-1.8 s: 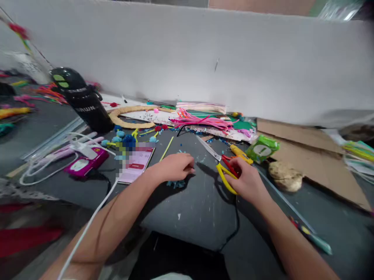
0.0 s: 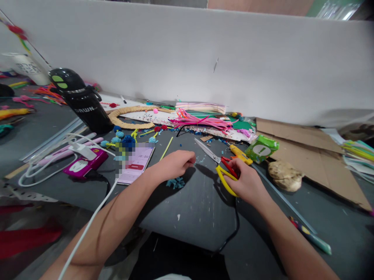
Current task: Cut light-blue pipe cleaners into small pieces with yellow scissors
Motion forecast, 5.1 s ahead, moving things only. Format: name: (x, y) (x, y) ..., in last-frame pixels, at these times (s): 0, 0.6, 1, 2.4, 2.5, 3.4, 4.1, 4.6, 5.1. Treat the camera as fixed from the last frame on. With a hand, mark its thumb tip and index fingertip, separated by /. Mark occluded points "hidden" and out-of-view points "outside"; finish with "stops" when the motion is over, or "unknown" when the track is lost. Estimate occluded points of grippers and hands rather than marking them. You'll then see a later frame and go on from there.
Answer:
yellow and red scissors: (220, 162) (221, 160) (222, 161) (224, 163) (225, 162) (228, 161) (230, 160) (232, 161) (231, 168)
short light-blue pipe cleaner piece: hidden hidden hidden (191, 144) (191, 144) (192, 145) (192, 145) (194, 144) (197, 149)
left hand: (189, 164)/(192, 166) (195, 162)/(193, 165) (197, 161)/(194, 163) (189, 145)/(189, 150) (189, 145)/(188, 150) (189, 145)/(189, 149) (190, 145)/(189, 150) (191, 144)/(191, 149) (194, 149)/(194, 151)
right hand: (224, 176)/(229, 170) (224, 173)/(226, 167) (224, 173)/(226, 168) (223, 175)/(230, 170) (222, 175)/(229, 168) (221, 172)/(233, 170) (224, 169)/(235, 170) (229, 169)/(243, 172) (226, 178)/(236, 177)

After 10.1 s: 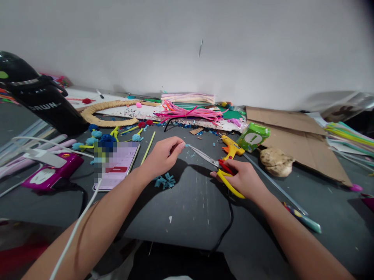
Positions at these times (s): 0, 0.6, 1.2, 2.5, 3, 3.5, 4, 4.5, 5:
left hand: (185, 146)/(184, 150) (185, 146)/(184, 150) (185, 146)/(184, 150) (185, 146)/(184, 151) (185, 146)/(184, 151) (185, 146)/(184, 151) (184, 146)/(180, 154) (184, 143)/(177, 155) (185, 144)/(181, 154)

